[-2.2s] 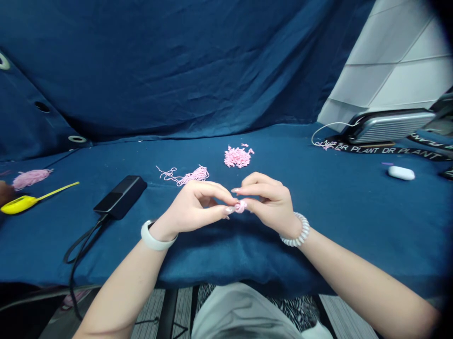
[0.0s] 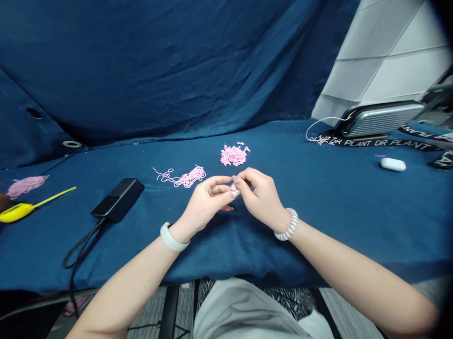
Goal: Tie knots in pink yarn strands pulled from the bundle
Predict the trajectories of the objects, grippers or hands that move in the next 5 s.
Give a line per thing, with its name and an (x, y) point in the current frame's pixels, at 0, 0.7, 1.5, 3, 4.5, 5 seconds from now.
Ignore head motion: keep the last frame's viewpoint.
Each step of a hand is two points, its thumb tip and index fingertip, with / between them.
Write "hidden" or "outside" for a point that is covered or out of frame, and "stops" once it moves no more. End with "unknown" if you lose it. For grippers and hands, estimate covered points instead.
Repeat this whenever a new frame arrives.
left hand: (237, 192)/(233, 181) (231, 185)/(233, 189) (227, 188)/(230, 192) (205, 180)/(197, 169) (206, 181)/(201, 170) (205, 179)/(207, 178)
right hand: (237, 179)/(240, 190) (239, 172)/(238, 188) (229, 186)/(226, 187) (200, 173)/(199, 171) (287, 95)/(273, 93) unknown

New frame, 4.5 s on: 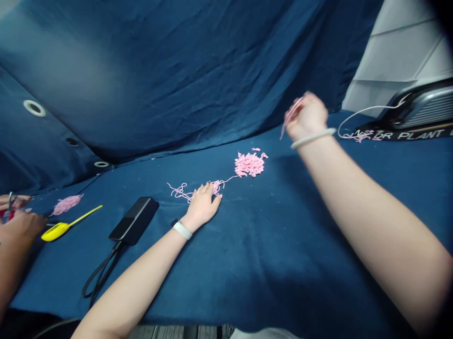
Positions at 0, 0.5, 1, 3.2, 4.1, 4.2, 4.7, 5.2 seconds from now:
pink yarn strand: (289, 117) hidden hidden hidden (208, 163) (221, 144) (285, 92) (273, 128)
left hand: (221, 196)/(214, 183) (220, 194)/(222, 192) (189, 180)/(185, 176) unknown

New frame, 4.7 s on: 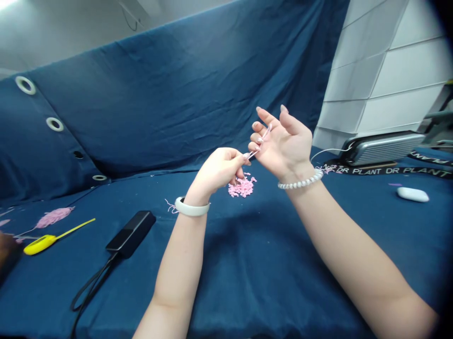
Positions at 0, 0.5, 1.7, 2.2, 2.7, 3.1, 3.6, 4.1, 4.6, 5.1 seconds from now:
pink yarn strand: (260, 141) (255, 161) (246, 211) (246, 209) (245, 215) (246, 213) (252, 216) (235, 229) (238, 234) (245, 245)
left hand: (250, 156)/(250, 167) (248, 171)/(248, 179) (231, 197)/(234, 211) (212, 191)/(217, 190) (219, 196)/(221, 191) (221, 196)/(220, 192) (230, 200)/(231, 203) (235, 205)/(235, 201) (241, 210)/(243, 205) (244, 216)/(242, 215)
right hand: (282, 106)/(263, 110) (264, 129)/(259, 124) unknown

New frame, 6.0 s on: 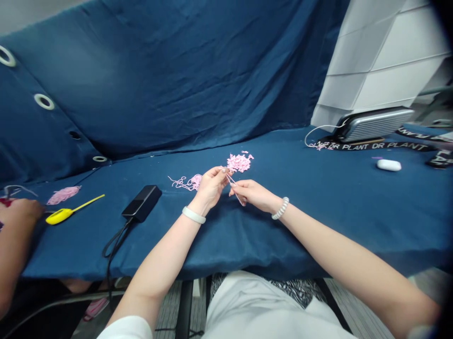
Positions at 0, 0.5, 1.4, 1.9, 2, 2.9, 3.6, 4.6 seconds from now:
pink yarn strand: (232, 183) (232, 184) (241, 186) (240, 185) (240, 184) (240, 188) (244, 186) (230, 190)
left hand: (228, 169)/(224, 171) (225, 167)/(224, 172) (244, 185)/(240, 191) (243, 182)/(241, 190) (245, 184)/(243, 190) (246, 182)/(244, 190) (246, 182)/(244, 191) (233, 175)/(231, 181)
right hand: (229, 185)/(231, 196) (239, 172)/(245, 187) (238, 182)/(242, 186) stops

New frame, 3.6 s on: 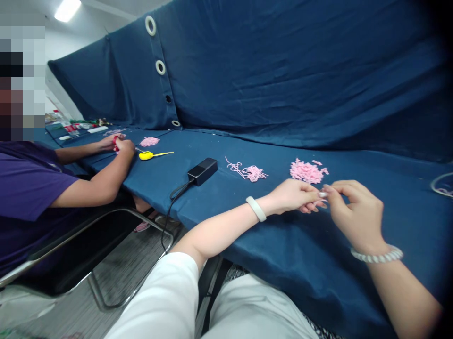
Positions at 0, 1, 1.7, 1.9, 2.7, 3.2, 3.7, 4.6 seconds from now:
pink yarn strand: (323, 198) (303, 195) (299, 190) (301, 193) (314, 193) (309, 195) (316, 197) (317, 190)
left hand: (330, 195)/(320, 203) (316, 180)/(308, 185) (310, 175)/(303, 180) (314, 178)/(306, 182) (322, 189)/(313, 196) (324, 191)/(313, 199) (323, 199)/(319, 200) (319, 186)/(315, 195)
right hand: (325, 187)/(323, 194) (306, 193)/(310, 191) (300, 189)/(297, 195) (307, 184)/(300, 194) (321, 186)/(319, 189) (316, 190)/(307, 185) (318, 188)/(316, 193) (322, 183)/(318, 192)

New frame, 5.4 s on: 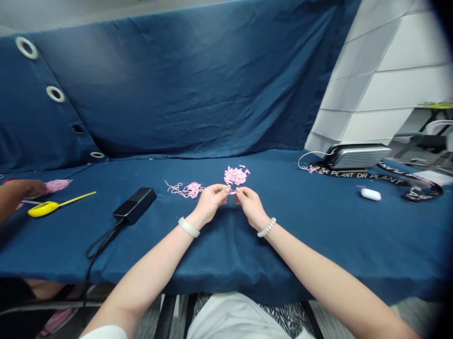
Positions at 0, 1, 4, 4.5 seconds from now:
pink yarn strand: (232, 192) (238, 200) (224, 141) (231, 158)
left hand: (232, 190)/(231, 193) (242, 201)/(239, 203) (220, 133)/(220, 143) (235, 161)/(221, 164)
right hand: (236, 189)/(235, 195) (243, 180)/(243, 190) (248, 162)/(233, 155) (234, 158)/(232, 164)

